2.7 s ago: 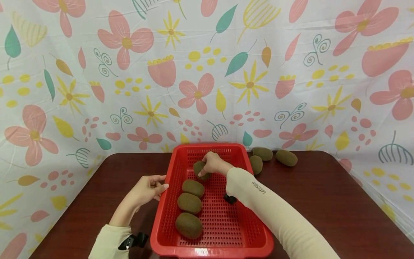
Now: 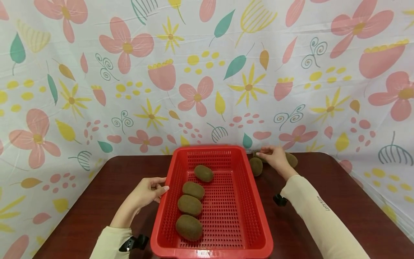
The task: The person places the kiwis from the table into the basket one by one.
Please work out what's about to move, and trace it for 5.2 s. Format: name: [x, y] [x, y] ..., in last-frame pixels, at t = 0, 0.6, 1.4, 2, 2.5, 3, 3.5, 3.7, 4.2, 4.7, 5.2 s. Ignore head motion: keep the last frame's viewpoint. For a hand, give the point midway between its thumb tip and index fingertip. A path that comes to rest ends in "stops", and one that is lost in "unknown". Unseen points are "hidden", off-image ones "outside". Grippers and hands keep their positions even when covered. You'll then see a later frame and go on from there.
brown kiwi: [256, 167] [256, 167] [256, 166] [259, 159] [260, 147] [245, 138] [228, 143] [225, 148] [220, 159] [219, 168] [223, 175]
right hand: [265, 151] [263, 161] [262, 165] [268, 155] [268, 142] [253, 134] [234, 141] [230, 147] [226, 158] [225, 166] [226, 170]

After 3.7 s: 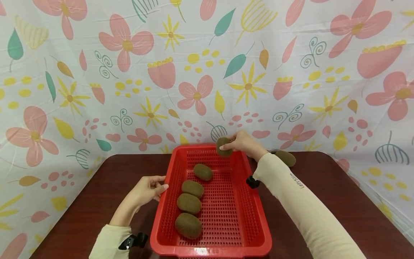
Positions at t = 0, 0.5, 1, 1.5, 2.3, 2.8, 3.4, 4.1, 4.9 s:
brown kiwi: [224, 147] [220, 158] [219, 167] [222, 173] [225, 175] stops
right hand: [229, 146] [226, 157] [224, 165] [225, 168] [229, 167] [229, 164] [237, 145] [275, 141] [293, 150]

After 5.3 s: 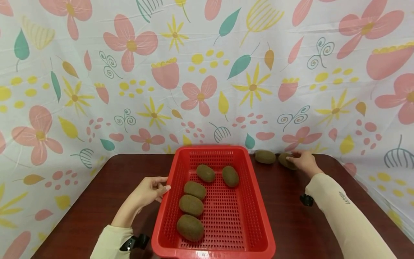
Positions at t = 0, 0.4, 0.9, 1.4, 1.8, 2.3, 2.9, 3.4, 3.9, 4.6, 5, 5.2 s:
brown kiwi: [289, 161] [289, 162] [290, 164] [292, 165] [294, 166] [295, 164] [289, 157] [282, 149] [268, 139] [238, 138] [223, 146] [220, 152]

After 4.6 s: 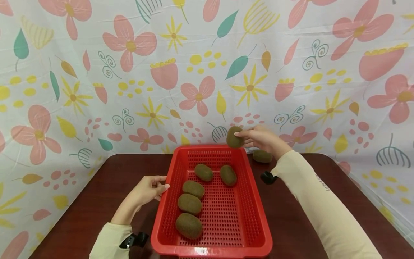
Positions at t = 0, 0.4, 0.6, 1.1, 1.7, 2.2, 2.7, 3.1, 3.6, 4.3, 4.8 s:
brown kiwi: [235, 137] [222, 145] [218, 151] [214, 166] [217, 183] [217, 190] stops
right hand: [242, 137] [229, 146] [226, 150] [225, 162] [222, 175] [222, 178] [222, 183] [224, 182] [227, 164] [253, 143] [265, 139]

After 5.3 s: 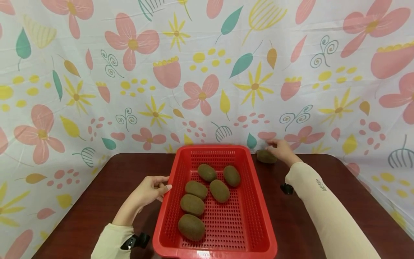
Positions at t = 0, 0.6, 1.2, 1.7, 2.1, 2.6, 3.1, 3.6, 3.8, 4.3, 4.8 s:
brown kiwi: [267, 156] [265, 155] [264, 155] [266, 156] [267, 155] [270, 153] [271, 150] [270, 145] [266, 143] [253, 143] [234, 153]
right hand: [273, 146] [271, 151] [270, 155] [272, 157] [273, 155] [276, 155] [276, 150] [275, 142] [272, 139] [259, 138] [237, 146]

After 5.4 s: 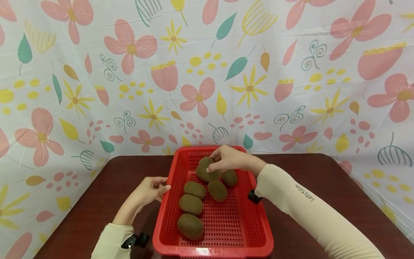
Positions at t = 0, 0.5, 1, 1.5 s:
brown kiwi: [210, 169] [207, 184] [210, 197] [215, 208]
right hand: [214, 166] [211, 181] [214, 196] [222, 202]

